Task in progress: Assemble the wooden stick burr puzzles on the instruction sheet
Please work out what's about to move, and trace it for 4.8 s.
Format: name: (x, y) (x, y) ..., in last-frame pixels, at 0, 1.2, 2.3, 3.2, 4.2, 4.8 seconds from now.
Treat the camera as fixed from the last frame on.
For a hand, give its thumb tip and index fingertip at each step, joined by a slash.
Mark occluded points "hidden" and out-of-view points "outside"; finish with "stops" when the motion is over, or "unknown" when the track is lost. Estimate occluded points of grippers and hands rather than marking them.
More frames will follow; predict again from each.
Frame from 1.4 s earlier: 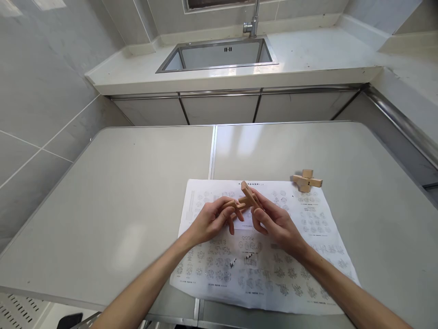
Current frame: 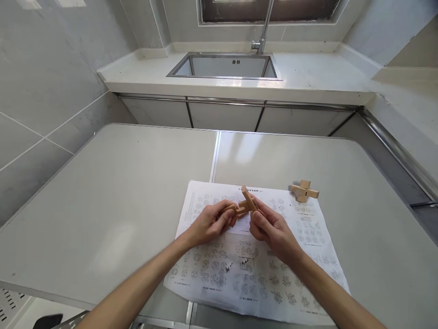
interlocked wooden puzzle sticks: (245, 204) (242, 211) (243, 211) (222, 188) (225, 190) (229, 193)
flat notched wooden puzzle piece: hidden hidden hidden (233, 216) (231, 225) (242, 220)
left hand: (235, 210)/(236, 219) (235, 218)/(246, 210) (235, 218)/(240, 220) (221, 192)/(222, 202) (224, 196)/(224, 203) (225, 200)/(230, 203)
right hand: (253, 212)/(244, 193) (239, 222)/(238, 232) (240, 222)/(238, 231) (244, 220)/(240, 203) (235, 229)/(231, 226) (249, 222)/(243, 231)

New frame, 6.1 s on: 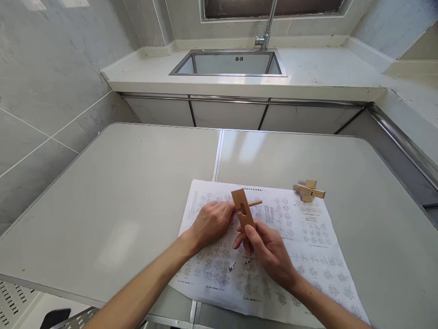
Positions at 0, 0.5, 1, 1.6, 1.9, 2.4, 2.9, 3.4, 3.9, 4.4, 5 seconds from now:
interlocked wooden puzzle sticks: (245, 206) (246, 205) (247, 205) (249, 210) (249, 211) (250, 212) (248, 212) stops
flat notched wooden puzzle piece: (243, 210) (243, 209) (244, 209) (244, 212) (244, 212) (244, 213) (243, 213) (242, 216) stops
left hand: (237, 214)/(238, 215) (236, 212)/(234, 215) (234, 211)/(242, 191) (234, 213)/(245, 202) (232, 213)/(243, 207) (231, 214)/(242, 208) (227, 216)/(244, 208) (233, 215)/(233, 205) (232, 216)/(239, 221) stops
right hand: (246, 226)/(239, 235) (246, 220)/(241, 236) (244, 219)/(243, 237) (244, 220)/(240, 237) (242, 222)/(241, 239) (241, 224)/(240, 241) (241, 223)/(241, 242) (240, 229)/(239, 245) (240, 231)/(244, 247) (242, 230)/(245, 248) (242, 231)/(243, 240)

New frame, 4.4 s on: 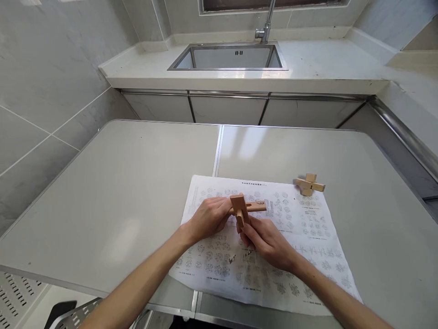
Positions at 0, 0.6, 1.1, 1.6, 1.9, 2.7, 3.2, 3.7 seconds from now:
interlocked wooden puzzle sticks: (246, 209) (246, 208) (246, 207) (247, 204) (248, 203) (253, 193) (287, 180) (291, 183)
flat notched wooden puzzle piece: (240, 211) (239, 212) (241, 209) (245, 205) (244, 205) (252, 194) (287, 181) (290, 182)
right hand: (241, 223)/(244, 240) (241, 224)/(242, 233) (242, 222)/(245, 237) (245, 216)/(250, 236) (245, 214)/(247, 234) (258, 200)/(252, 216) (287, 184)/(281, 193) (276, 186)/(271, 198)

